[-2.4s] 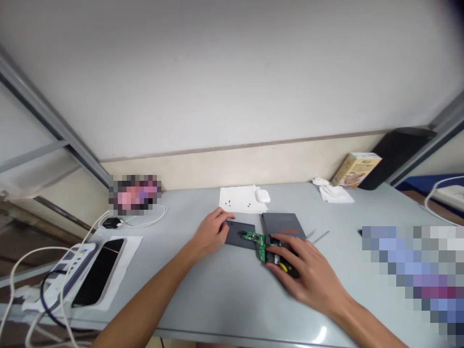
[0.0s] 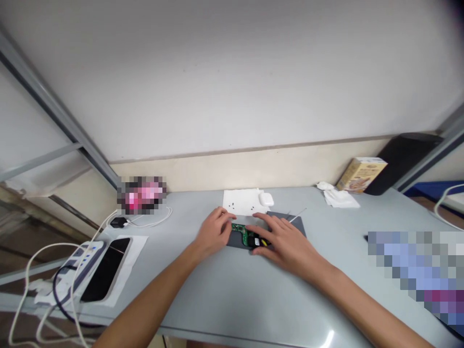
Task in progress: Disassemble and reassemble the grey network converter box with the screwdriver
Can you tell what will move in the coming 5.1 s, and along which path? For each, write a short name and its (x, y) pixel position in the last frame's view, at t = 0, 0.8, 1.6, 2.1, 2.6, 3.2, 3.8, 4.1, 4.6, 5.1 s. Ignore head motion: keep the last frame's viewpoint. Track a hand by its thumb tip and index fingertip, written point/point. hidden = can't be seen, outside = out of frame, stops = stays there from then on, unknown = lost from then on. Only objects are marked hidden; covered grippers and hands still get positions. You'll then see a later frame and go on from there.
black and yellow screwdriver: (265, 242) (293, 235) (286, 208) (275, 211) (279, 212) (282, 228) (284, 226) (285, 228) (287, 225) (287, 223)
left hand: (229, 221)/(237, 220) (250, 248)/(254, 230) (253, 248)/(254, 230) (256, 246)/(255, 230) (254, 242)/(254, 229) (239, 221)/(241, 225) (240, 223)/(241, 226) (240, 224)/(240, 228) (240, 222)/(239, 228) (243, 226)/(241, 230)
right hand: (254, 245)/(247, 228) (291, 237)/(278, 222) (278, 208)/(277, 205) (268, 213)/(269, 206) (273, 213)/(274, 208) (280, 225)/(277, 222) (282, 223)/(278, 222) (283, 223)/(279, 223) (290, 219)/(284, 220) (291, 216)/(284, 220)

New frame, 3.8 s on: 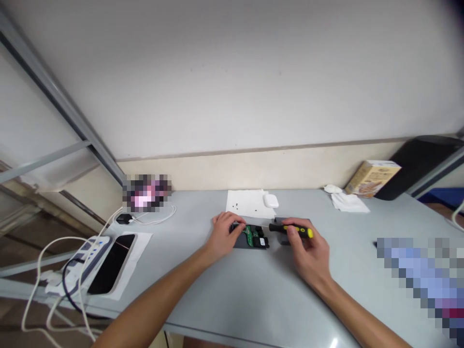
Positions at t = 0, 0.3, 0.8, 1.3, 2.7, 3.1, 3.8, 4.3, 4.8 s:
black and yellow screwdriver: (289, 229) (290, 231) (292, 228) (292, 226) (290, 213) (290, 212) (284, 212) (280, 215) (280, 213)
left hand: (243, 225)/(245, 227) (244, 225)/(243, 229) (244, 223)/(242, 230) (247, 227)/(244, 232) (258, 234)/(254, 237) (259, 233)/(254, 237) (264, 247)/(258, 218) (262, 249)/(262, 223) (264, 248)/(262, 227)
right hand: (287, 226)/(283, 224) (288, 226)/(284, 225) (295, 222)/(288, 223) (296, 219)/(289, 222) (287, 211)/(290, 205) (285, 210)/(289, 204) (279, 210)/(280, 203) (276, 212)/(277, 207) (275, 211)/(278, 205)

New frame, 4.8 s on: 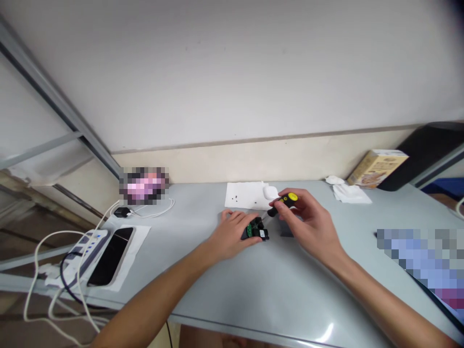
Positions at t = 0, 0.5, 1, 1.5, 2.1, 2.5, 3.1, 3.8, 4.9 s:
black and yellow screwdriver: (281, 205) (286, 204) (289, 204) (291, 205) (290, 204) (288, 204) (283, 207) (274, 203) (272, 202)
left hand: (263, 239)/(262, 219) (255, 229)/(254, 223) (254, 227)/(255, 228) (255, 229)/(255, 229) (255, 226)/(256, 227) (258, 236)/(258, 219) (262, 239)/(260, 220) (263, 240)/(262, 222) (262, 239)/(257, 232)
right hand: (276, 202)/(278, 197) (282, 199)/(285, 195) (286, 198)/(288, 195) (288, 200)/(292, 196) (287, 197)/(290, 195) (285, 200)/(288, 195) (278, 205)/(280, 200) (268, 205)/(269, 198) (279, 184)/(262, 198)

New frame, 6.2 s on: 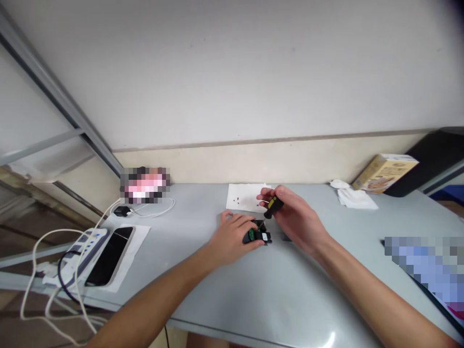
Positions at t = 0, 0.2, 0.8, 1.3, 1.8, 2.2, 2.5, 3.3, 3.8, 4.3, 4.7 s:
right hand: (277, 190)/(275, 199) (273, 188)/(276, 201) (282, 180)/(270, 191) (273, 186)/(273, 197) (273, 188)/(275, 199) (288, 179)/(273, 191) (277, 186)/(276, 201) (272, 188)/(274, 196) (281, 181)/(268, 191) (277, 184)/(281, 199) (281, 183)/(277, 193)

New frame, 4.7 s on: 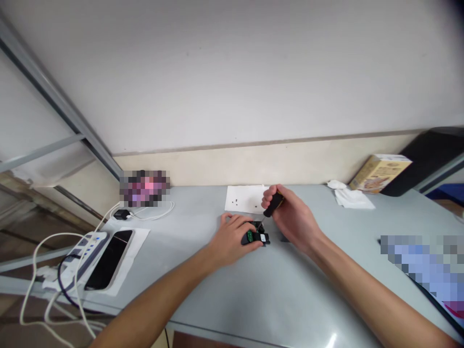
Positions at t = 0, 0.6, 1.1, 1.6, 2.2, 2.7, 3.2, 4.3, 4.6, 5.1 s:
right hand: (276, 184)/(273, 194) (277, 183)/(273, 195) (267, 190)/(274, 199) (273, 186)/(267, 195) (283, 181)/(273, 190) (269, 188)/(279, 201) (277, 187)/(272, 198) (273, 189)/(274, 197) (277, 185)/(271, 195) (286, 183)/(276, 192)

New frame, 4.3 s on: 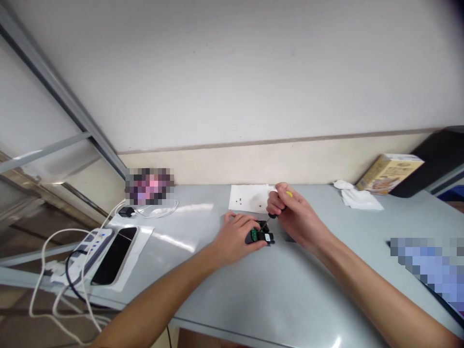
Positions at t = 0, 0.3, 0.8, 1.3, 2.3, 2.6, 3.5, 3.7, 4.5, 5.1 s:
black and yellow screwdriver: (279, 204) (277, 203) (284, 204) (281, 206) (284, 204) (285, 207) (292, 199) (292, 200) (297, 219) (298, 220)
left hand: (266, 244)/(260, 233) (267, 243)/(260, 234) (267, 243)/(260, 233) (266, 243)/(259, 234) (267, 244)/(260, 234) (266, 244)/(260, 234) (267, 244)/(259, 235) (267, 243)/(260, 234) (248, 220)/(250, 223) (249, 222)/(251, 226)
right hand: (279, 187)/(280, 196) (283, 184)/(277, 193) (292, 182)/(281, 191) (289, 187)/(287, 199) (291, 186)/(283, 194) (287, 189)/(288, 200) (293, 193)/(293, 195) (297, 194)/(295, 196) (304, 211)/(298, 213) (306, 211)/(298, 214)

